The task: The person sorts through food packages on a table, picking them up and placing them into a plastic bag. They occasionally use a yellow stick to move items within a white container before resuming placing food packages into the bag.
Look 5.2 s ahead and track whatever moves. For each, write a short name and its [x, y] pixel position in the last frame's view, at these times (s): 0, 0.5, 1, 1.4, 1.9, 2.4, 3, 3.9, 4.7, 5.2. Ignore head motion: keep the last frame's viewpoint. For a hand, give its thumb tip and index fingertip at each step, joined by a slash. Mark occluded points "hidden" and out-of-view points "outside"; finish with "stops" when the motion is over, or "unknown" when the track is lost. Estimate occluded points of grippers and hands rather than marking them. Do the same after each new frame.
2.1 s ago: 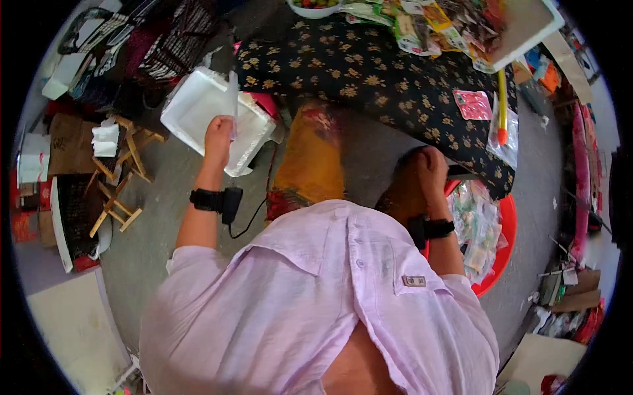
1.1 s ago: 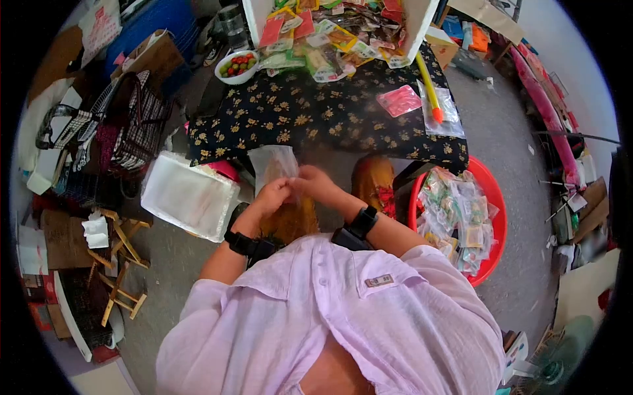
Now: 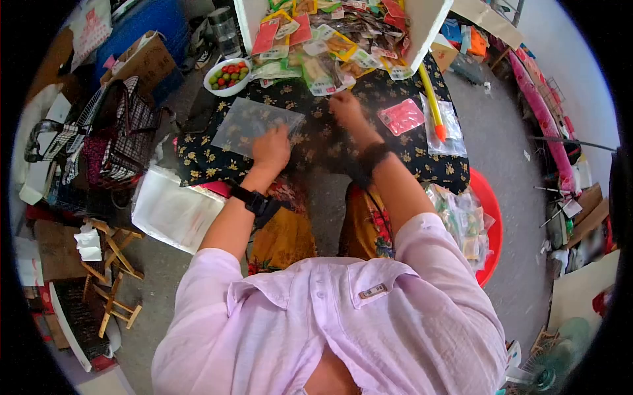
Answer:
clear plastic zip bag: [255, 126] [257, 122] [255, 125] [260, 130] [274, 129] [273, 126] [277, 122] [280, 117] [278, 119] [276, 131]
clear packet of dark snack with white label: hidden [326, 64] [353, 92] [332, 131] [327, 128] [319, 136] [284, 116] [281, 108] [276, 111] [274, 120]
clear packet of dark snack with white label: hidden hidden hidden hidden hidden hidden hidden [386, 54] [377, 68] [346, 171]
left hand: [285, 140]/[283, 131] [288, 139]/[285, 130] [288, 138]/[285, 130] [297, 130]/[294, 124] [308, 138]/[308, 129] [303, 139]/[303, 129] [307, 141]/[310, 130] [308, 140]/[308, 133] [312, 142]/[308, 134] [355, 178]/[362, 166]
right hand: [329, 101]/[332, 100] [331, 83]/[343, 71] [365, 105]/[366, 106] [358, 149]/[357, 144] [340, 148]/[341, 144] [342, 138]/[343, 138] [323, 125]/[322, 128] [387, 55]/[390, 47] [402, 63]/[402, 64] [366, 150]/[362, 143]

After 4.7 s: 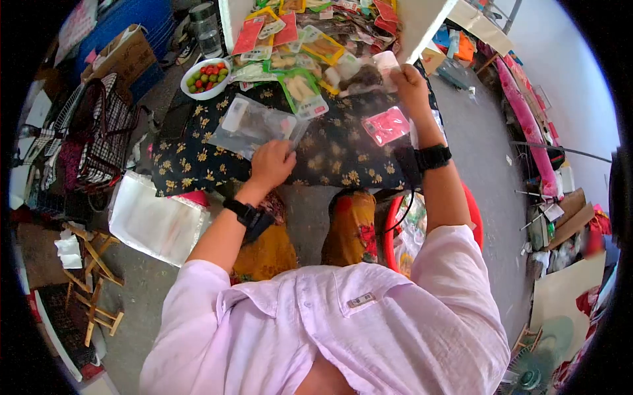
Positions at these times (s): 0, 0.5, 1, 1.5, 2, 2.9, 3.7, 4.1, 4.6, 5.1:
clear plastic zip bag: [257, 128] [255, 146] [255, 146] [258, 143] [263, 141] [271, 154] [312, 227] [377, 254] [461, 264] [468, 289]
clear packet of dark snack with white label: [255, 120] [253, 133] [253, 133] [256, 132] [260, 133] [265, 150] [330, 214] [367, 249] [459, 262] [467, 289]
clear packet of dark snack with white label: [366, 76] [329, 190] [323, 180] [343, 161] [316, 169] [278, 146] [332, 207] [363, 244] [452, 263] [462, 291]
left hand: [292, 153]/[289, 144] [339, 197]/[346, 183] [323, 163]/[329, 155] [293, 160]/[282, 148] [289, 154]/[285, 155] [292, 185]/[291, 175] [284, 215]/[298, 207] [322, 223]/[329, 215] [246, 206]/[245, 199] [247, 208]/[244, 200]
right hand: [393, 72]/[393, 73] [351, 169]/[347, 161] [351, 202]/[343, 189] [366, 181]/[366, 171] [343, 180]/[340, 170] [303, 175]/[301, 167] [321, 222]/[321, 211] [376, 243]/[374, 233] [466, 262]/[466, 261] [477, 290]/[476, 291]

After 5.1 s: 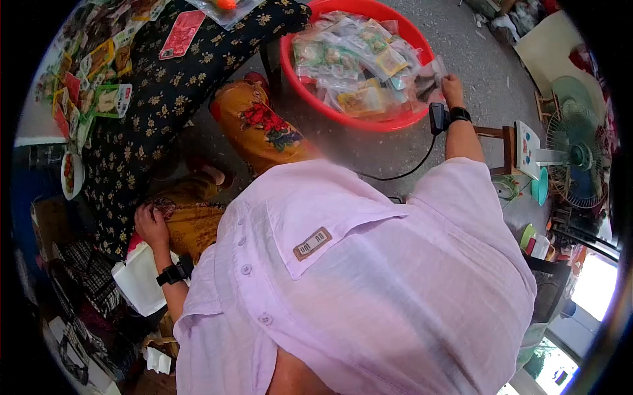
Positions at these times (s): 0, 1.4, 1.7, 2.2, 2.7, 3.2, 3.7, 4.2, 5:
clear plastic zip bag: hidden hidden [150, 270] [151, 272] [142, 280] [112, 242] [133, 184] [110, 165] [115, 168]
left hand: [154, 209]/[149, 206] [154, 270]/[147, 273] [157, 274]/[159, 275] [163, 276]/[162, 279] [148, 286]/[147, 284] [122, 243]/[123, 249] [135, 186]/[138, 193] [108, 178]/[106, 181] [123, 163]/[122, 165]
right hand: [443, 77]/[444, 78] [227, 115]/[222, 108] [228, 112]/[223, 106] [222, 117]/[217, 110] [221, 119]/[216, 112] [160, 156]/[154, 147] [128, 180]/[131, 179] [116, 153]/[120, 149] [110, 97]/[116, 92]

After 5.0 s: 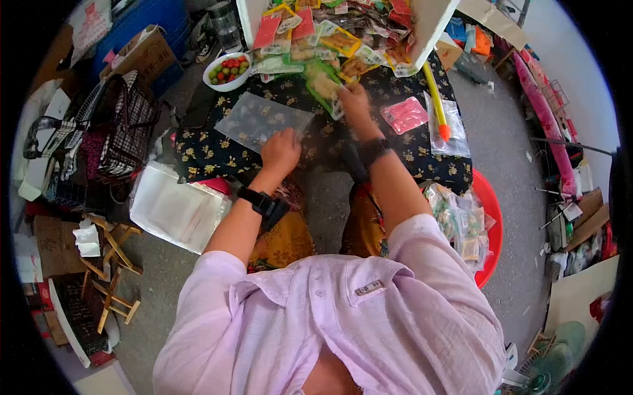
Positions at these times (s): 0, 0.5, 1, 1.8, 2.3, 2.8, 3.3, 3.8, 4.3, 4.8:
clear plastic zip bag: [262, 121] [269, 126] [279, 126] [264, 138] [264, 135] [256, 137] [229, 127] [217, 133] stops
green snack packet: [325, 89] [339, 138] [306, 133] [277, 131] [272, 130] [262, 132] [235, 127] [220, 135] stops
left hand: [294, 140]/[289, 139] [307, 135]/[302, 136] [315, 142]/[311, 143] [302, 142]/[302, 138] [302, 146]/[307, 133] [293, 152]/[297, 142] [229, 153]/[234, 150] [178, 203]/[170, 195] [192, 220]/[188, 223] [174, 217]/[173, 218]
right hand: [337, 89]/[341, 90] [360, 133]/[361, 131] [329, 136]/[328, 135] [317, 129]/[318, 123] [307, 131]/[309, 126] [296, 125]/[300, 117] [330, 126]/[333, 118] [327, 131]/[329, 123] [326, 130]/[328, 123] [356, 115]/[358, 109]

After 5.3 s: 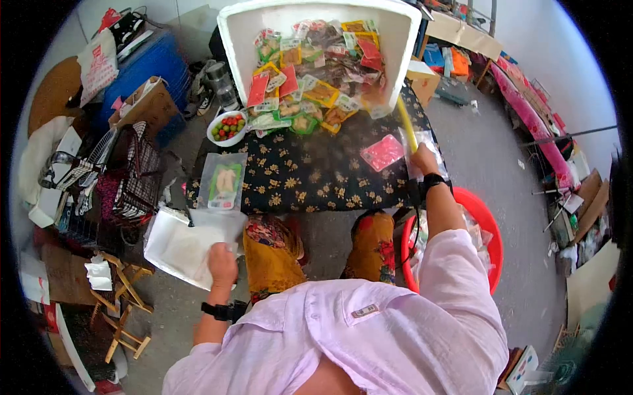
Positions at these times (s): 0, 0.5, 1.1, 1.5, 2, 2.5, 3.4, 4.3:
clear plastic zip bag: [215, 229] [168, 227] [178, 248] [183, 250] [183, 255] [154, 245] [259, 216] [250, 217]
yellow stick with orange ends: [407, 123] [418, 111] [484, 147] [468, 140] [355, 156] [342, 151] [305, 80] [352, 142]
pile of assorted snack packets: [316, 77] [316, 77] [316, 77] [316, 77] [316, 77] [316, 77] [309, 78] [303, 92]
left hand: [227, 251]/[225, 246] [150, 237]/[145, 228] [201, 265]/[197, 264] [195, 264]/[193, 264] [183, 263]/[184, 262] [159, 252]/[159, 251] [275, 248]/[274, 246] [267, 248]/[265, 247]
right hand: [415, 153]/[419, 151] [428, 152]/[432, 152] [452, 215]/[453, 215] [431, 241]/[433, 240] [393, 268]/[395, 259] [385, 263]/[385, 257] [331, 129]/[335, 119] [388, 236]/[393, 217]

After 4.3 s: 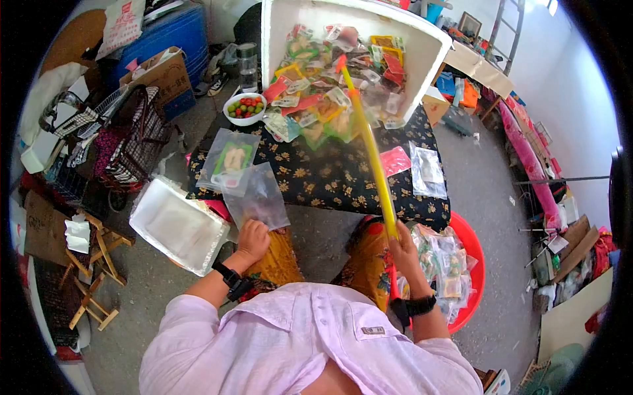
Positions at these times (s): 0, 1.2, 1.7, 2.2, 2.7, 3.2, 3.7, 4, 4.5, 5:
yellow stick with orange ends: [370, 143] [363, 154] [406, 99] [399, 128] [406, 117] [389, 118] [380, 145] [405, 113] [405, 160] [395, 183]
pile of assorted snack packets: [334, 87] [331, 101] [338, 99] [339, 101] [343, 102] [338, 101] [341, 104] [341, 106] stops
right hand: [392, 238]/[399, 221] [391, 240]/[397, 224] [411, 171]/[417, 162] [402, 194]/[408, 186] [408, 185]/[412, 176] [393, 179]/[398, 172] [394, 229]/[402, 215] [412, 161]/[415, 158] [409, 216]/[413, 206] [393, 253]/[399, 240]

